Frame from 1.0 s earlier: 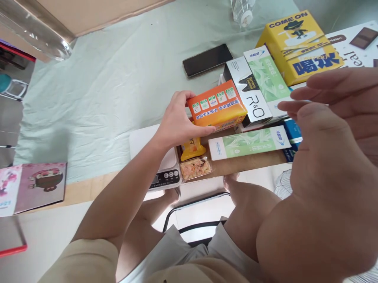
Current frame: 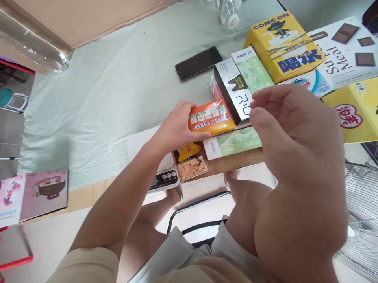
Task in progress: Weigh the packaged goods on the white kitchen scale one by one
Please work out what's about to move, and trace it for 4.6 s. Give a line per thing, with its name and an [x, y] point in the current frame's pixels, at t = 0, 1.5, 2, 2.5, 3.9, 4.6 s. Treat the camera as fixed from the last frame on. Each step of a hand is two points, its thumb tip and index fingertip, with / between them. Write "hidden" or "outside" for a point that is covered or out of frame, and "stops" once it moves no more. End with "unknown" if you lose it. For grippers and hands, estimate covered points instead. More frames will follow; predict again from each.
pink carton: [31, 197] outside [95, 177] [125, 151] [185, 84] [199, 91]
left hand: [210, 134]/[199, 109] outside/[1, 224] [38, 202]/[98, 157] [101, 192]/[96, 149] [176, 109]/[162, 83] [149, 92]/[152, 88]
right hand: [252, 111]/[248, 102] [16, 193]/[26, 190] [141, 170]/[128, 140] [157, 173]/[147, 145] [200, 133]/[195, 117] [187, 136]/[183, 124]

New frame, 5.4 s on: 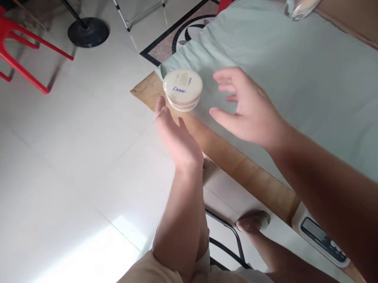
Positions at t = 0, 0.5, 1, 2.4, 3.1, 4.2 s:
cream Dove jar: [182, 89] [188, 93] outside outside [277, 128] [156, 71]
left hand: [156, 113]/[162, 95] [158, 102]/[177, 98] outside outside [295, 165]/[280, 101] [206, 98]/[209, 112]
right hand: [208, 111]/[206, 79] [181, 112]/[175, 83] [367, 192]/outside outside [259, 153]/[287, 119] [268, 152]/[265, 143]

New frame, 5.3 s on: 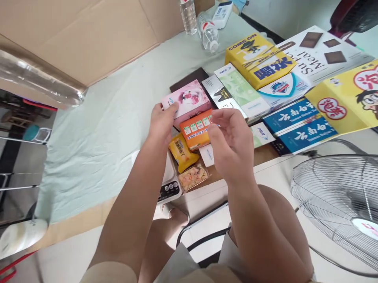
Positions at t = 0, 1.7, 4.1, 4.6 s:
pink carton: [187, 102] [58, 229] stops
left hand: [177, 98]/[171, 101] [100, 182]/[117, 168] [26, 241]/[50, 228] [117, 177]/[124, 171]
right hand: [209, 125]/[209, 117] [157, 182]/[156, 165] outside unknown

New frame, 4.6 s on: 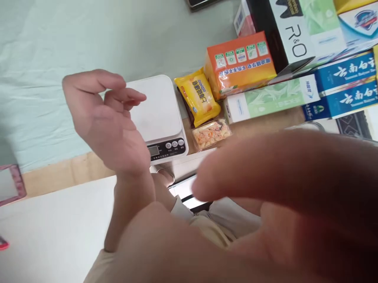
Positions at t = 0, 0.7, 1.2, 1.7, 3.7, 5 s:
orange soap pack: [241, 66] [229, 66] [229, 55] [148, 89] [20, 129] outside
pink carton: [11, 184] [11, 184] [11, 184] [11, 184] [49, 177] outside
left hand: [94, 95]/[107, 89] [238, 90]/[228, 48] [240, 88]/[234, 25] [159, 127]/[114, 50] outside unknown

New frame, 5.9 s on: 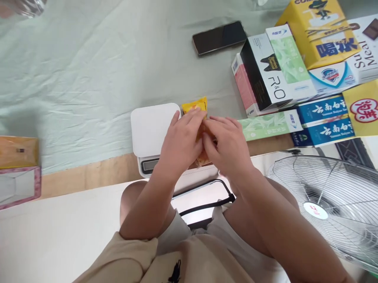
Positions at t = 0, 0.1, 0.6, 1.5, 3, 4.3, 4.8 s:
yellow soap packet: [196, 110] [195, 112] [210, 113] [157, 134] [123, 140] stops
clear-wrapped pastry bar: [203, 160] [203, 160] [203, 160] [203, 160] [203, 160] [159, 134] [101, 180]
left hand: [199, 131]/[209, 118] [198, 131]/[208, 117] [150, 128]/[151, 112] [151, 147]/[161, 140] [115, 136]/[104, 129] [151, 149]/[146, 124] [107, 189]/[96, 173]
right hand: [208, 132]/[195, 129] [206, 130]/[195, 128] [215, 117]/[210, 115] [170, 143]/[164, 139] [194, 143]/[186, 142] [168, 144]/[162, 126] [146, 163]/[138, 148]

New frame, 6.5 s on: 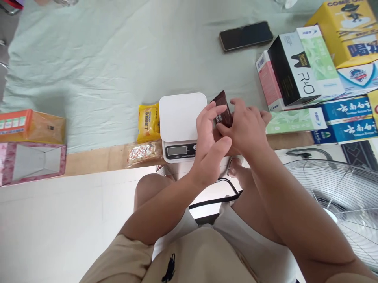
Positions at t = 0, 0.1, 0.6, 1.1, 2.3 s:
dark brown snack packet: [222, 111] [224, 109] [180, 113] [171, 119] [139, 123]
left hand: [228, 138]/[226, 109] [225, 135]/[223, 109] [183, 118]/[182, 107] [189, 128]/[183, 119] [149, 125]/[150, 122]
right hand: [221, 124]/[225, 111] [227, 116]/[230, 121] [196, 120]/[190, 117] [194, 124]/[191, 120] [186, 127]/[184, 129]

